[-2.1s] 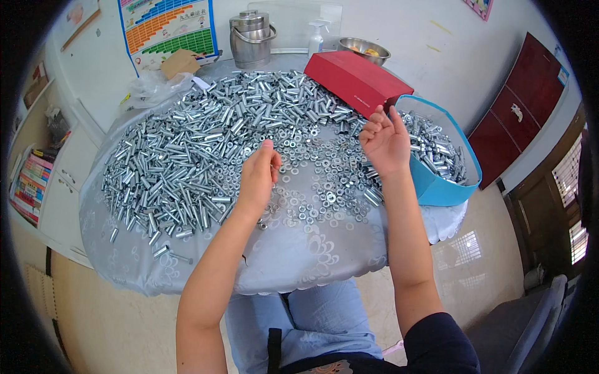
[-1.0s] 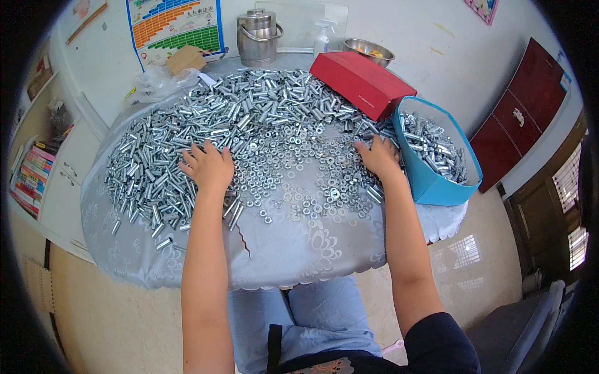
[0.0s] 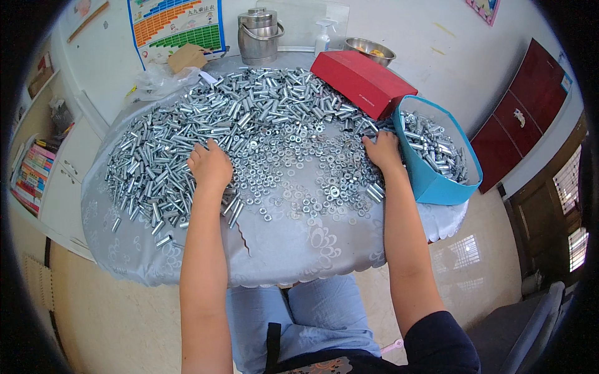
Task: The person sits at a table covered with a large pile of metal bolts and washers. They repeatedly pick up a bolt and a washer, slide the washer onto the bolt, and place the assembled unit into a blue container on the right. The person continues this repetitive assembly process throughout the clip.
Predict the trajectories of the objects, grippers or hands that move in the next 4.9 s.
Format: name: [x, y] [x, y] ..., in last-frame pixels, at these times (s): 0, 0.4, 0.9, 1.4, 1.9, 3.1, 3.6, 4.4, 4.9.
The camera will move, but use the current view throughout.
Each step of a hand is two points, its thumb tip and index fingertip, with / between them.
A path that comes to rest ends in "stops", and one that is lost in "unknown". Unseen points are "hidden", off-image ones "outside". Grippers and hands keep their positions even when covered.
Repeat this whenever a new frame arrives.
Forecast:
silver threaded bolt: hidden hidden [230, 134] [271, 143] [276, 147] [290, 147] [289, 145] [298, 153] [302, 167]
silver metal sleeve: hidden hidden hidden hidden hidden [313, 144] [305, 148] [304, 150] [304, 163]
left hand: [221, 156]/[208, 143] [222, 153]/[207, 141] [231, 137]/[230, 124] [266, 133]/[265, 128] [270, 136]/[271, 134] [278, 137]/[281, 137] [278, 138]/[284, 134] [293, 151]/[301, 160] [298, 145]/[310, 170]
right hand: [365, 139]/[380, 135] [365, 138]/[379, 133] [370, 143]/[380, 136] [376, 140]/[375, 135] [375, 144]/[374, 136] [318, 147]/[315, 137] [308, 153]/[308, 143] [309, 146]/[308, 138] [309, 147]/[308, 145]

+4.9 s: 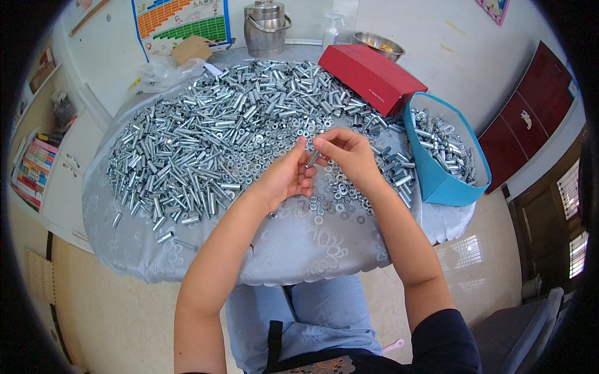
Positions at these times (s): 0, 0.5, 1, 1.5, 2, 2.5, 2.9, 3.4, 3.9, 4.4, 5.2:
silver threaded bolt: [310, 163] [276, 137] [282, 138] [298, 147] [300, 148] [295, 146] [296, 146] [276, 136] [283, 140] [289, 143] [304, 152]
silver metal sleeve: [313, 159] [278, 134] [284, 136] [300, 146] [301, 147] [297, 145] [298, 145] [277, 135] [284, 138] [291, 142] [306, 151]
flat metal washer: hidden hidden hidden [319, 140] [315, 140] [305, 143] [307, 143] hidden hidden hidden hidden
left hand: [306, 140]/[318, 166] [267, 125]/[271, 154] [275, 126]/[273, 156] [290, 132]/[284, 162] [292, 134]/[285, 163] [289, 132]/[292, 160] [291, 133]/[286, 160] [271, 125]/[268, 153] unknown
right hand: [318, 143]/[316, 141] [314, 174]/[311, 162] [315, 188]/[311, 178] [322, 146]/[324, 141] [318, 147]/[319, 137] [311, 156]/[308, 142] [313, 156]/[311, 142] [332, 180]/[329, 172] [328, 180]/[326, 172] [327, 184]/[322, 177] [326, 145]/[328, 138]

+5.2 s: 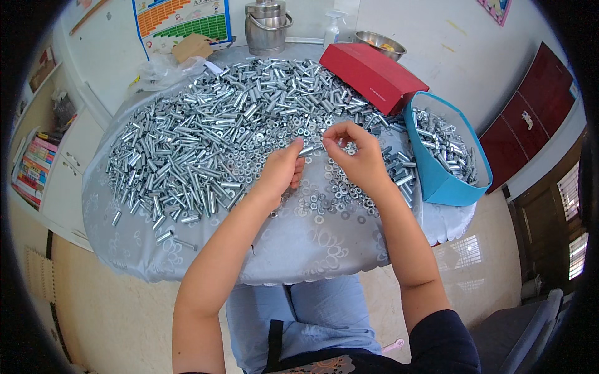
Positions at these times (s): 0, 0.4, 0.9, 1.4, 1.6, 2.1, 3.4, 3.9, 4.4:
silver threaded bolt: [305, 151] [304, 149] [304, 148] [306, 149] [306, 152] [282, 135] hidden [299, 147] [304, 150]
silver metal sleeve: [307, 151] [306, 148] [306, 147] [308, 148] [308, 152] [283, 133] hidden [301, 146] [306, 149]
small metal washer: [324, 138] [321, 141] [320, 143] [316, 145] [316, 149] hidden hidden hidden hidden
silver hex nut: hidden hidden hidden hidden hidden hidden [312, 186] [322, 144] [319, 147]
left hand: [300, 138]/[293, 163] [300, 137]/[292, 162] [300, 134]/[288, 162] [301, 134]/[294, 161] [303, 136]/[293, 163] [279, 123]/[272, 154] unknown
right hand: [327, 144]/[329, 137] [324, 145]/[326, 139] [322, 149]/[324, 138] [321, 152]/[320, 142] [320, 157]/[320, 146] [326, 174]/[321, 155] [316, 191]/[316, 182] [324, 151]/[325, 139] [322, 150]/[322, 144]

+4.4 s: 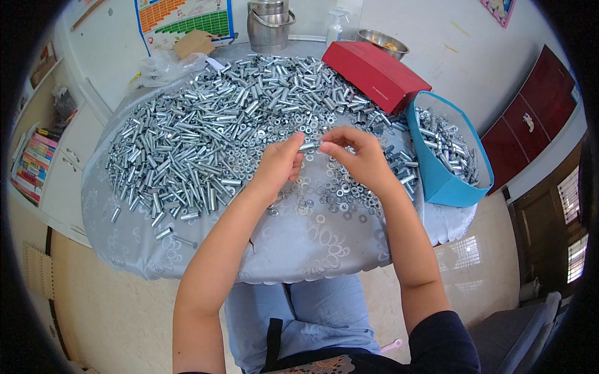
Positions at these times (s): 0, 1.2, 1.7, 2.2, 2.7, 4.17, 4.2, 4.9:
silver threaded bolt: [305, 148] [309, 153] [312, 154] [311, 153] [309, 156] [311, 154] [311, 155] [321, 163]
silver metal sleeve: [307, 147] [310, 153] [315, 154] [312, 153] [311, 156] [312, 155] [312, 155] [323, 163]
left hand: [301, 132]/[291, 158] [300, 135]/[299, 169] [306, 137]/[303, 170] [303, 134]/[300, 169] [305, 136]/[300, 170] [305, 137]/[299, 170] [305, 137]/[299, 170] [314, 156]/[301, 161]
right hand: [324, 148]/[324, 142] [321, 156]/[323, 158] [323, 155]/[322, 153] [322, 151]/[322, 162] [318, 160]/[320, 160] [318, 150]/[329, 177] [319, 149]/[330, 178] [324, 143]/[348, 171]

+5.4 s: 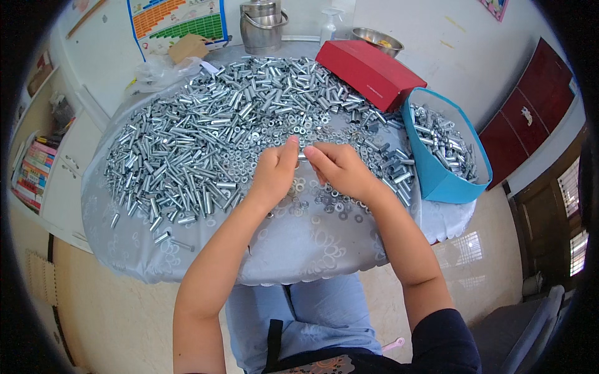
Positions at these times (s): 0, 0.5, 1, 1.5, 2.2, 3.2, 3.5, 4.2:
silver threaded bolt: hidden hidden hidden hidden hidden [216, 137] [222, 125] [295, 146]
silver metal sleeve: hidden hidden hidden hidden hidden [363, 137] [351, 129] [304, 165]
left hand: [294, 139]/[293, 168] [277, 125]/[297, 142] [280, 131]/[285, 139] [239, 140]/[234, 137] [221, 152]/[220, 141] [212, 145]/[216, 134] [230, 124]/[224, 115] [294, 143]/[285, 131]
right hand: [307, 152]/[317, 170] [452, 109]/[442, 101] [395, 103]/[387, 107] [370, 139]/[370, 139] [369, 143]/[369, 140] [362, 141]/[366, 136] [346, 134]/[350, 121] [302, 161]/[300, 145]

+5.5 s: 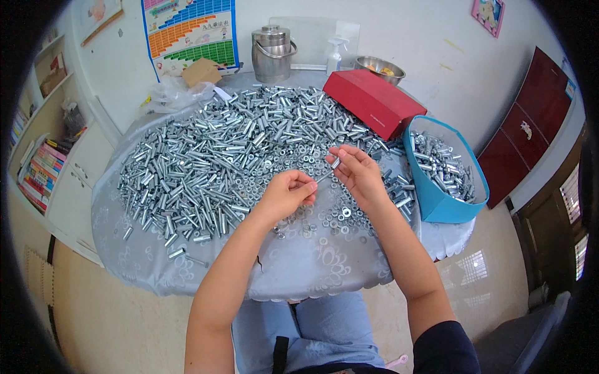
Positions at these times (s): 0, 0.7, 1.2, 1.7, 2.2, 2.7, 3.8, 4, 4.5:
silver threaded bolt: [323, 178] [307, 172] [311, 176] [298, 177] [294, 172] [295, 173] [301, 176] stops
silver metal sleeve: [335, 164] [320, 170] [311, 172] [300, 175] [296, 171] [297, 171] [303, 174] [310, 179] [306, 177]
flat metal washer: hidden hidden hidden hidden hidden hidden [310, 184] [320, 168] [314, 172]
left hand: [315, 183]/[314, 185] [302, 164]/[308, 170] [304, 166]/[320, 181] [293, 163]/[288, 190] [289, 161]/[287, 187] [290, 160]/[287, 187] [296, 162]/[291, 189] stops
right hand: [344, 153]/[340, 149] [322, 168]/[315, 163] [318, 171]/[308, 161] [317, 178]/[313, 168] [336, 194]/[334, 183] [333, 197]/[330, 185] [316, 189]/[314, 182] [324, 173]/[322, 167] [323, 175]/[318, 166]

